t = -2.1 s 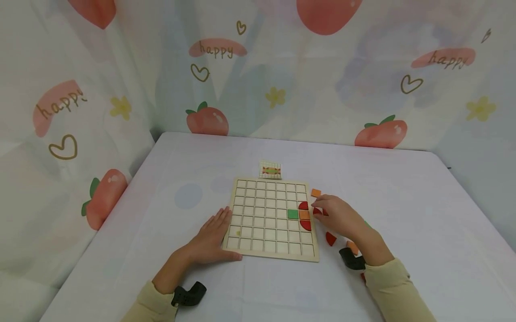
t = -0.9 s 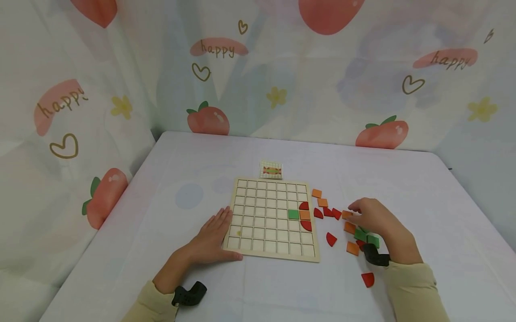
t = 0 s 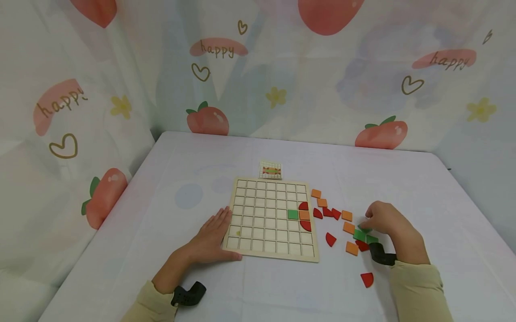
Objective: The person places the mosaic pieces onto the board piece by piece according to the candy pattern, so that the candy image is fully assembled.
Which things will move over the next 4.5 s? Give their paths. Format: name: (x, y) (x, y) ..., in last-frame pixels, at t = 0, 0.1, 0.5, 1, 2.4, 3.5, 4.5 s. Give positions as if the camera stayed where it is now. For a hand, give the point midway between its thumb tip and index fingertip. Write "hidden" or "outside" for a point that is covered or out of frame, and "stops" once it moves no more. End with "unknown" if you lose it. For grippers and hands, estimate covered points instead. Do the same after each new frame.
green square tile: (364, 230) (363, 230) (363, 227) (361, 224) (318, 209) (293, 212) (284, 213)
right hand: (372, 223) (372, 223) (373, 227) (371, 225) (323, 213) (302, 215) (292, 217)

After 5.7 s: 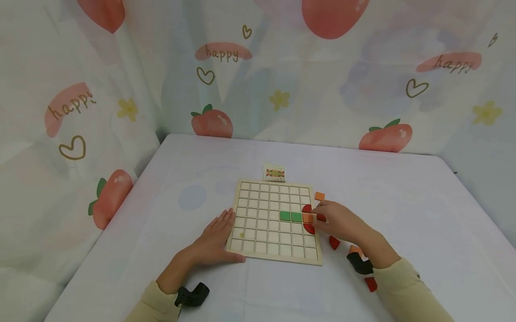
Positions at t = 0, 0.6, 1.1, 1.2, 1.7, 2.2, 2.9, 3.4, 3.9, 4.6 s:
green square tile: hidden hidden hidden hidden (377, 244) (377, 243) (379, 242) (366, 232) (342, 227) (316, 222)
right hand: (319, 221) (349, 228) (371, 236) (374, 238) (385, 248) (385, 248) (388, 247) (374, 237) (351, 232) (325, 226)

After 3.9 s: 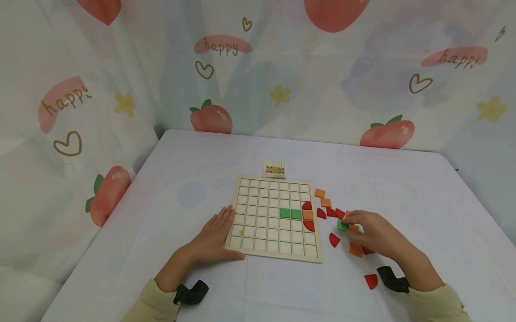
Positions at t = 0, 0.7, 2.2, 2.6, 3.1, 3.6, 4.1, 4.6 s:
green square tile: (343, 225) (316, 221) (280, 214) (274, 212) stops
right hand: (351, 230) (325, 224) (291, 215) (284, 214) (283, 216) (283, 216) (283, 216) (300, 219)

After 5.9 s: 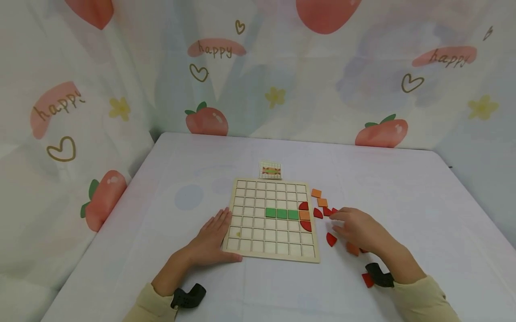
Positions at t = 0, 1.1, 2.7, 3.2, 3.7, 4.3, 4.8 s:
green square tile: hidden (360, 236) (350, 231) (337, 224) (324, 222) (306, 219) (297, 219)
right hand: (339, 227) (362, 239) (358, 236) (343, 229) (330, 227) (314, 222) (305, 222)

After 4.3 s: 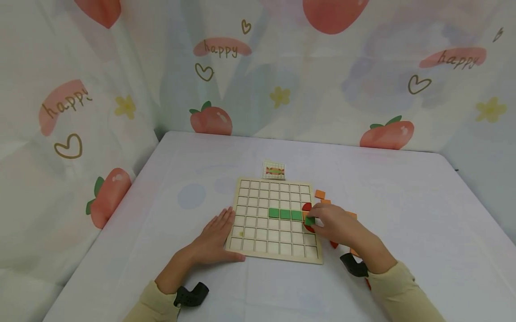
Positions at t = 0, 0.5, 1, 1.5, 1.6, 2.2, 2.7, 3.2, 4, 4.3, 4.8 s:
green square tile: (310, 220) (301, 220) (294, 217) (287, 215) (285, 215) (274, 214) (267, 213) (263, 212) stops
right hand: (318, 223) (309, 223) (302, 219) (294, 217) (292, 217) (282, 216) (275, 215) (273, 215) (275, 219) (274, 216) (284, 216)

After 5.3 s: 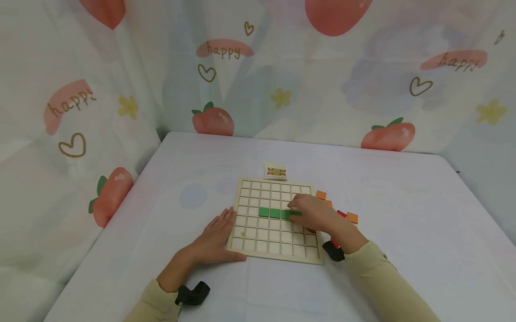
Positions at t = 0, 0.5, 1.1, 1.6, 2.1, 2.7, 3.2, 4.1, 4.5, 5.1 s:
red quarter-circle tile: (342, 214) (342, 214) (342, 214) (342, 214) (341, 215) (342, 212) (343, 213) (338, 210) (330, 208) (317, 207)
right hand: (297, 214) (309, 213) (331, 211) (343, 214) (344, 219) (345, 217) (345, 217) (343, 213) (334, 210) (322, 211)

